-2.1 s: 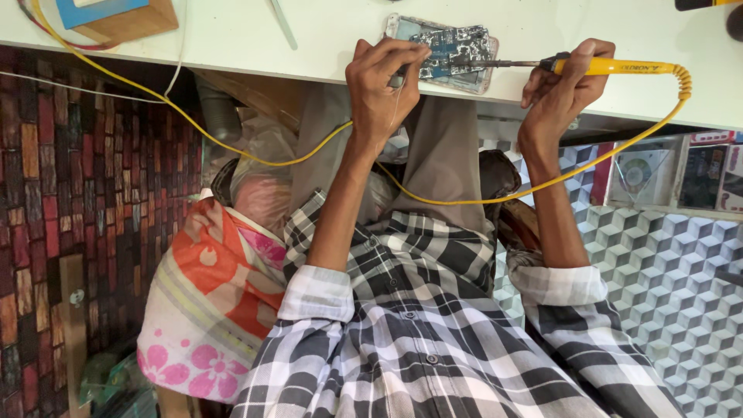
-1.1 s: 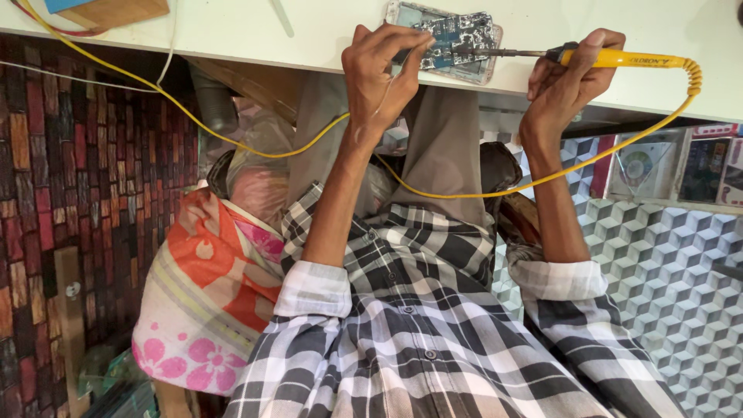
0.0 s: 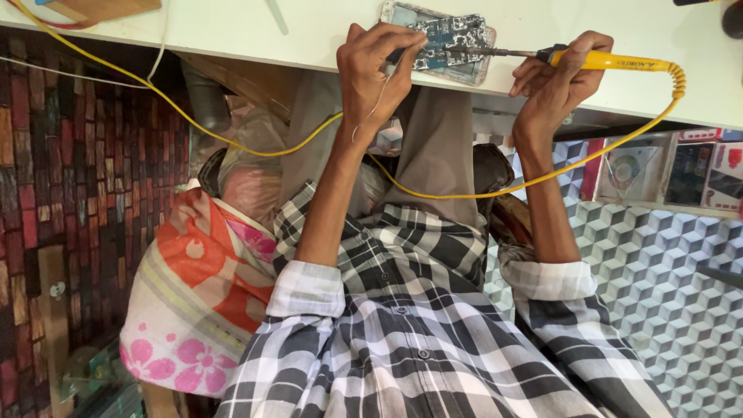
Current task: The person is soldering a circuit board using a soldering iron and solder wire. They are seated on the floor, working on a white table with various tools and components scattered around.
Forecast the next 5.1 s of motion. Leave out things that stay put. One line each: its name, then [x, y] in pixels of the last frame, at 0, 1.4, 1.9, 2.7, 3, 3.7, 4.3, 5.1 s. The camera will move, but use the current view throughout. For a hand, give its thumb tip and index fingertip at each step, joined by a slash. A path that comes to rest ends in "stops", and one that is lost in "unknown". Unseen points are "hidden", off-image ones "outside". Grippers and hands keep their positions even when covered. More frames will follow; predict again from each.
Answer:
left hand: [419, 40]/[420, 35] [414, 40]/[416, 39] [418, 44]/[420, 41] [416, 35]/[415, 29] [396, 24]/[388, 13] outside [401, 61]/[401, 39] [448, 78]/[425, 1]
right hand: [582, 51]/[574, 48] [576, 50]/[564, 51] [580, 52]/[569, 46] [589, 46]/[573, 49] [591, 42]/[572, 52] [594, 40]/[577, 54] [595, 44]/[581, 45] [605, 35]/[589, 34]

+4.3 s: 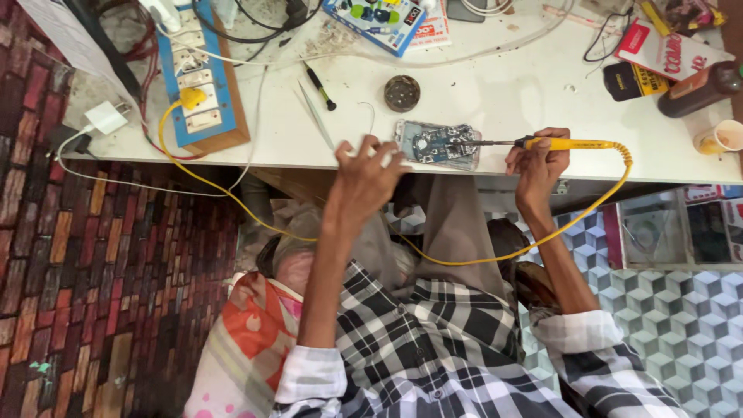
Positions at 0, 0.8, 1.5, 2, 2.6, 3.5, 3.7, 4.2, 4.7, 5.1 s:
left hand: [405, 165]/[403, 151] [441, 173]/[416, 127] [431, 162]/[413, 127] [429, 161]/[415, 129] [441, 163]/[424, 135] [437, 165]/[420, 133] [436, 164]/[421, 134] [431, 159]/[418, 130] stops
right hand: [547, 135]/[540, 136] [552, 129]/[543, 128] [564, 127]/[547, 128] [545, 135]/[536, 140] [561, 143]/[546, 144] [556, 144]/[541, 145] [553, 142]/[538, 147] [549, 141]/[536, 148] stops

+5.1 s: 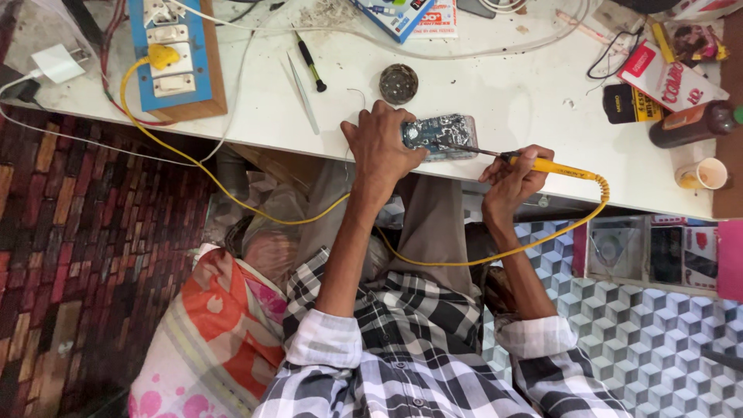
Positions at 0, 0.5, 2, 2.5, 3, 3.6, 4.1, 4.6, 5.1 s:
left hand: [421, 153]/[411, 121] [423, 152]/[412, 122] [421, 150]/[411, 120] [420, 151]/[411, 120] [418, 150]/[411, 119] [420, 150]/[410, 120] [416, 148]/[409, 122] [418, 149]/[410, 126] [408, 143]/[400, 104]

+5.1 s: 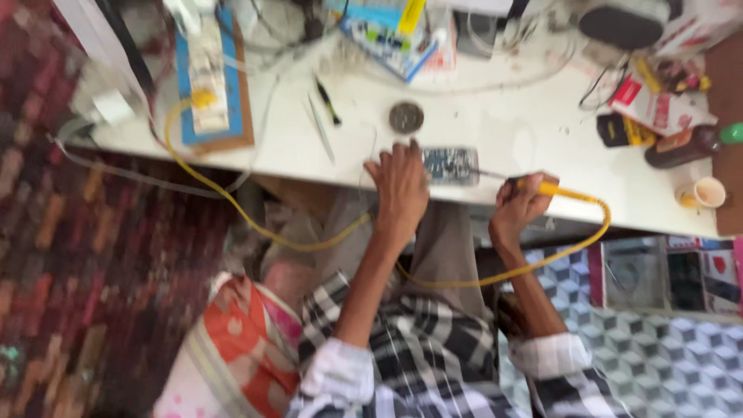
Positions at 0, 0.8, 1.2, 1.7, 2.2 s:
left hand: [422, 175]/[415, 140] [498, 316]/[498, 288] [502, 364]/[520, 308] [475, 350]/[484, 300] [381, 270]/[389, 231]
right hand: [541, 174]/[529, 177] [540, 194]/[528, 197] [543, 195]/[531, 197] [542, 192]/[535, 189] [538, 194]/[552, 187]

